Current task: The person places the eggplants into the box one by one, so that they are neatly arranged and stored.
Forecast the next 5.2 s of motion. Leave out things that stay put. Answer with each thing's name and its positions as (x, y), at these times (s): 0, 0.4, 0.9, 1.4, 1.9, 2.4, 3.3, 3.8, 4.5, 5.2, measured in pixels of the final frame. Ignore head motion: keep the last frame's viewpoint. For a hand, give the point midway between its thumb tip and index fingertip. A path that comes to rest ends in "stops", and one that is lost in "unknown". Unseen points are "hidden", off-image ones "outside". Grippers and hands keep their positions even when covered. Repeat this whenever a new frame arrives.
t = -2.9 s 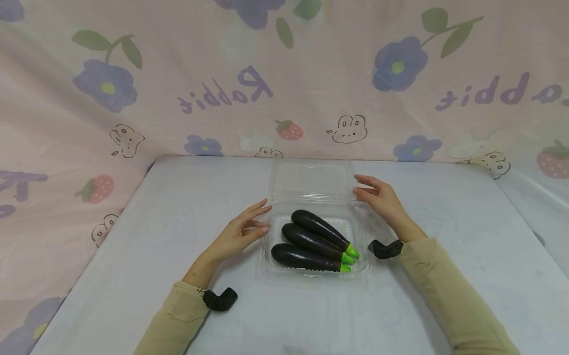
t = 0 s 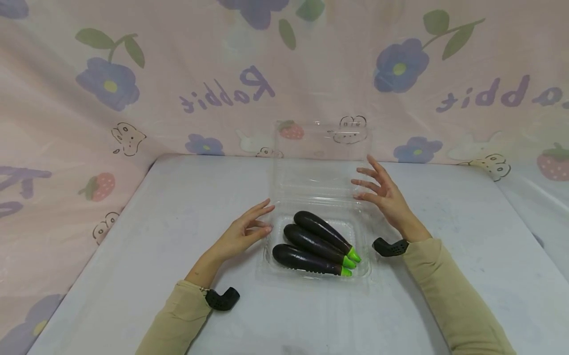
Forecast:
left hand: (274, 220) (274, 220) (274, 221) (274, 220) (266, 211) (262, 194) (277, 217) (277, 224) (276, 232) (269, 230)

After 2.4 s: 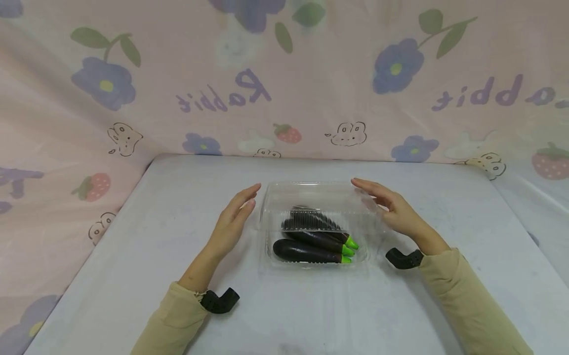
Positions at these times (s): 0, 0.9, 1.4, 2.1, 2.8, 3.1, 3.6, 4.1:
left hand: (259, 194) (273, 216) (274, 224) (272, 231) (266, 229) stops
right hand: (364, 193) (368, 199) (364, 214) (369, 234) stops

